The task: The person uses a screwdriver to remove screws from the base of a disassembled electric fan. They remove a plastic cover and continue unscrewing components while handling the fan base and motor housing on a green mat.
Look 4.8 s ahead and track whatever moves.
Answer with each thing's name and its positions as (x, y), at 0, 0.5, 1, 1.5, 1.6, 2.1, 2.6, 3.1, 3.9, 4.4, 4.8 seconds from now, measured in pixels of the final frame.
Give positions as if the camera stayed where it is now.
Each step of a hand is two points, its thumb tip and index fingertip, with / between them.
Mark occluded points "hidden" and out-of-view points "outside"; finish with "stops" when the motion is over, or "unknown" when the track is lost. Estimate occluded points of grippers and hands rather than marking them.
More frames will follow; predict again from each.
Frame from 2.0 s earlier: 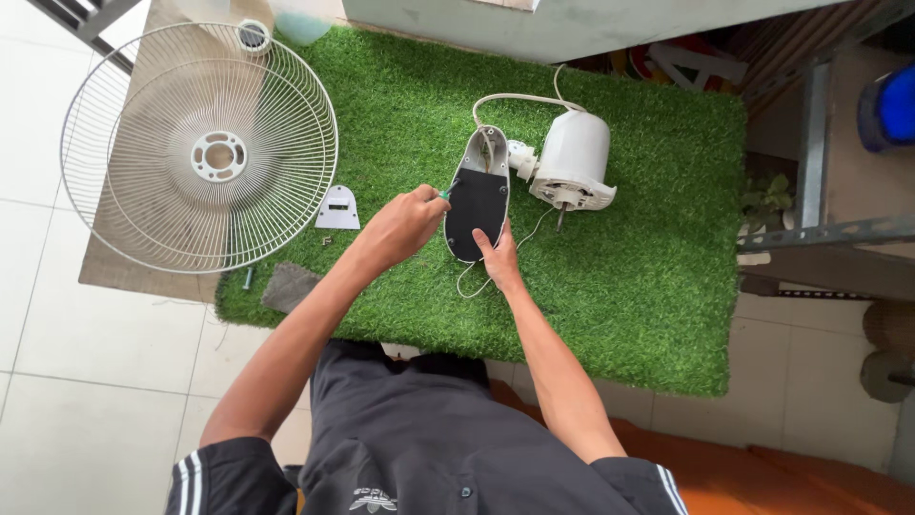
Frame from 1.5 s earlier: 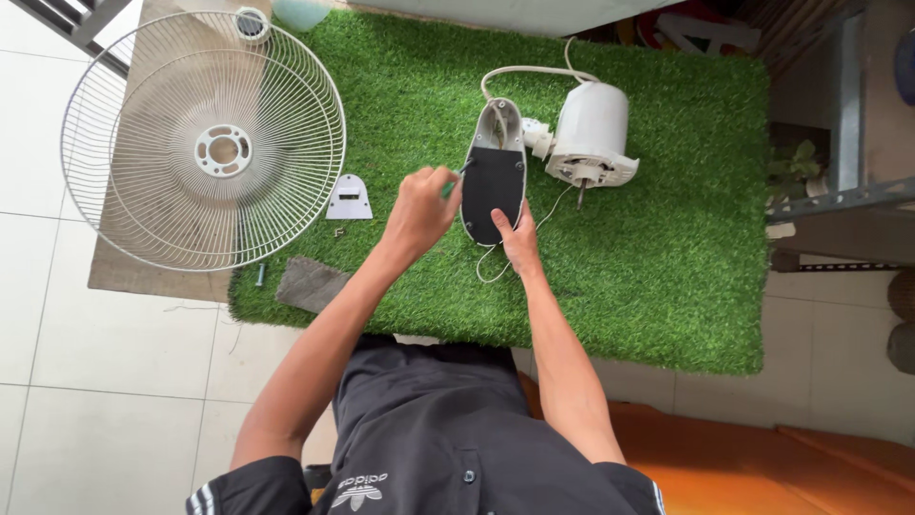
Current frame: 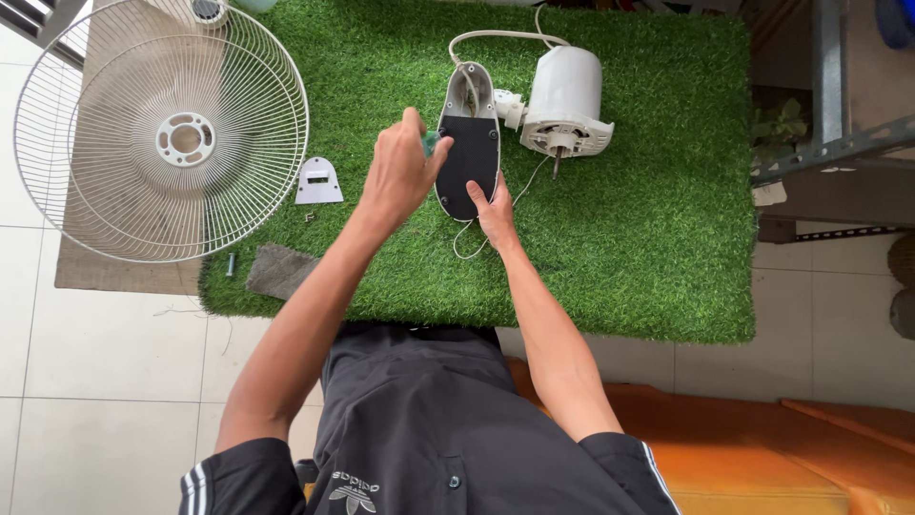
left hand: (447, 141)/(423, 135) (431, 150)/(445, 134) (444, 150)/(427, 137) (420, 150)/(437, 124) (424, 151)/(441, 131) (448, 151)/(430, 126) (446, 156)/(446, 138) (416, 143)/(425, 128) (416, 160)/(442, 140) (440, 155)/(427, 131) (438, 155)/(437, 137)

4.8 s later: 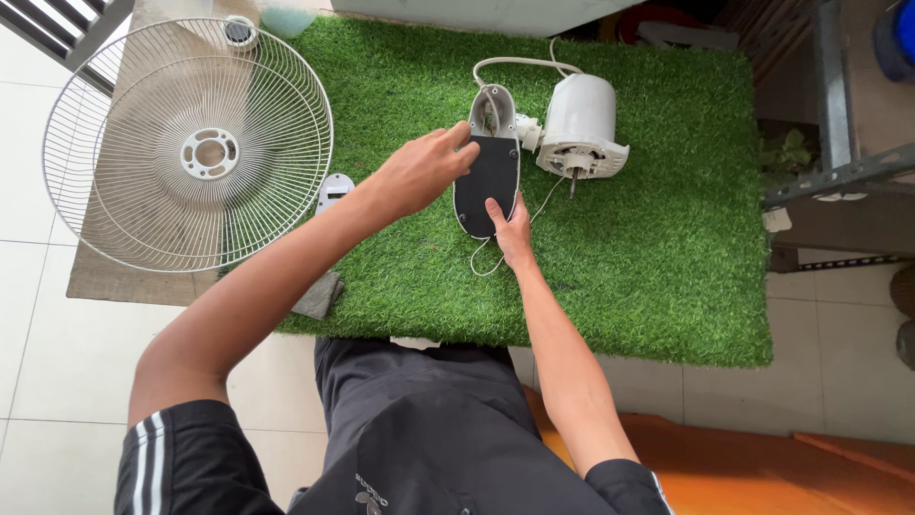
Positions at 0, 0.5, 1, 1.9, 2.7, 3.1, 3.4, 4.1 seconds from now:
left hand: (462, 173)/(462, 156) (433, 175)/(453, 158) (454, 183)/(448, 161) (466, 176)/(461, 139) (468, 169)/(460, 143) (443, 171)/(463, 150) (434, 158)/(443, 136) (435, 169)/(447, 145)

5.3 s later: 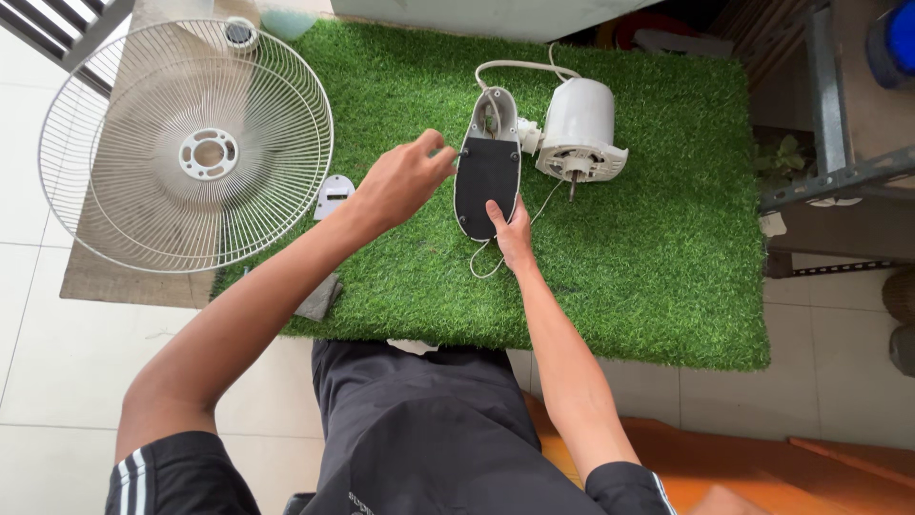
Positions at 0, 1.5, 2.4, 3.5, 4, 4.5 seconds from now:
green-handled screwdriver: (436, 152) (442, 159) (448, 160) (443, 161) (441, 162) (421, 178)
left hand: (452, 175)/(445, 159) (427, 169)/(451, 156) (434, 180)/(443, 163) (443, 182)/(434, 161) (441, 184)/(428, 162) (421, 192)/(406, 178)
right hand: (489, 200)/(495, 186) (490, 201)/(496, 186) (492, 202)/(499, 186) (469, 152)/(472, 144) stops

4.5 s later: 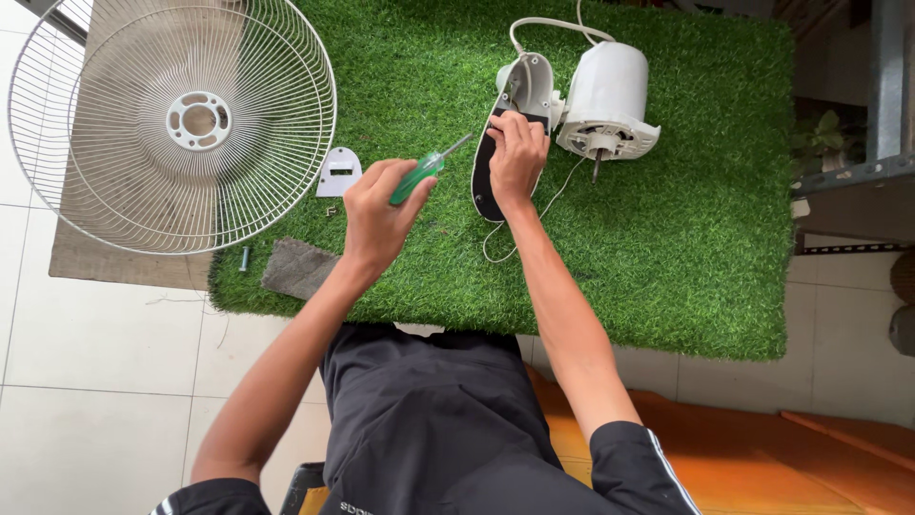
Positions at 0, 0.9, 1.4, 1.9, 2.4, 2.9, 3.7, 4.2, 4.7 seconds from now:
green-handled screwdriver: (432, 163) (410, 202) (408, 218) (412, 226) (410, 232) (409, 231) (410, 230) (411, 245) (411, 245)
left hand: (432, 180)/(415, 163) (402, 215)/(393, 202) (401, 229)/(392, 218) (401, 238)/(391, 228) (398, 247)/(389, 239) (398, 247)/(387, 238) (400, 247)/(388, 236) (483, 175)/(464, 145) (496, 157)/(485, 121)

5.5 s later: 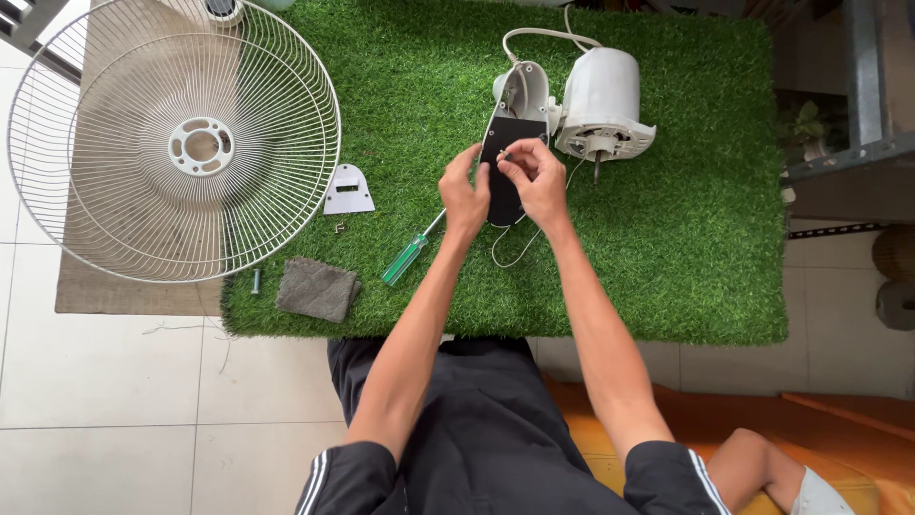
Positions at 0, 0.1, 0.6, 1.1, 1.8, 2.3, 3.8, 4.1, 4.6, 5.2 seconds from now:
green-handled screwdriver: (420, 239) (420, 239) (420, 239) (420, 239) (420, 239) (420, 239) (420, 239) (420, 239) (420, 261) (437, 249)
screw with black rubber foot: (503, 157) (506, 162) (480, 198) (452, 225) (404, 243) (403, 251) (367, 241) stops
left hand: (485, 159)/(478, 138) (479, 165)/(480, 152) (477, 206)/(477, 194) (454, 229)/(453, 213) (406, 249)/(398, 236) (400, 254)/(400, 241) (335, 269)/(337, 262) (341, 269)/(341, 262) (422, 286)/(403, 262) (443, 280)/(427, 266)
right hand: (500, 162)/(509, 151) (500, 168)/(508, 157) (487, 200)/(484, 187) (462, 225)/(455, 213) (417, 245)/(412, 235) (413, 246)/(406, 239) (373, 240)/(368, 228) (368, 246)/(366, 229) (423, 242)/(427, 229) (438, 257)/(451, 227)

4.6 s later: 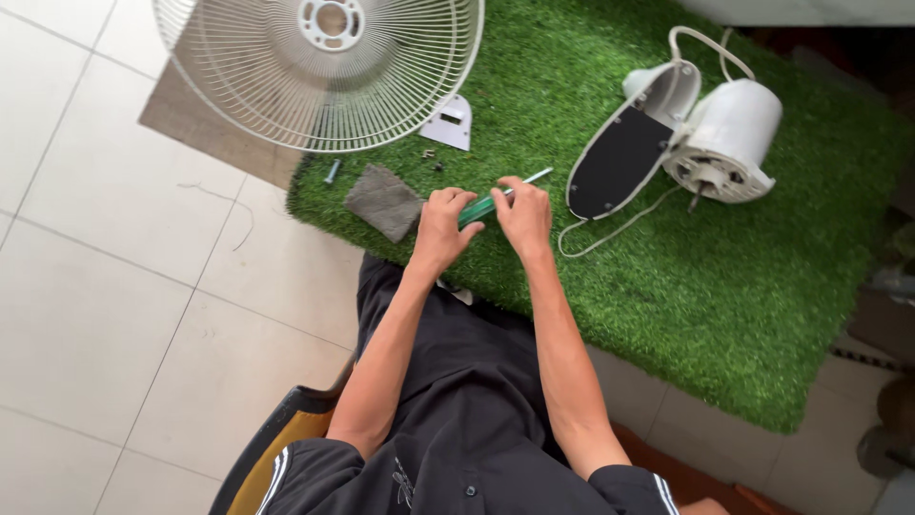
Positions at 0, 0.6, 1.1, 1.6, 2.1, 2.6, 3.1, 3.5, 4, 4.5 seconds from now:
green-handled screwdriver: (490, 202) (530, 195) (660, 208) (685, 207) (708, 177) (705, 155) (722, 153) stops
left hand: (478, 229)/(472, 198) (502, 230)/(494, 210) (569, 208)/(563, 180) (590, 179)/(584, 141) (591, 175)/(585, 138) (589, 176)/(585, 142) (615, 177)/(609, 125) (615, 175)/(610, 127) (613, 171)/(607, 127) (608, 161)/(606, 135)
right hand: (494, 190)/(501, 180) (505, 208)/(526, 186) (621, 217)/(640, 204) (645, 220)/(663, 207) (681, 202)/(675, 198) (687, 189)/(682, 186) (691, 175)/(698, 178) (701, 186)/(705, 183) (693, 177)/(701, 168) (690, 172)/(708, 181)

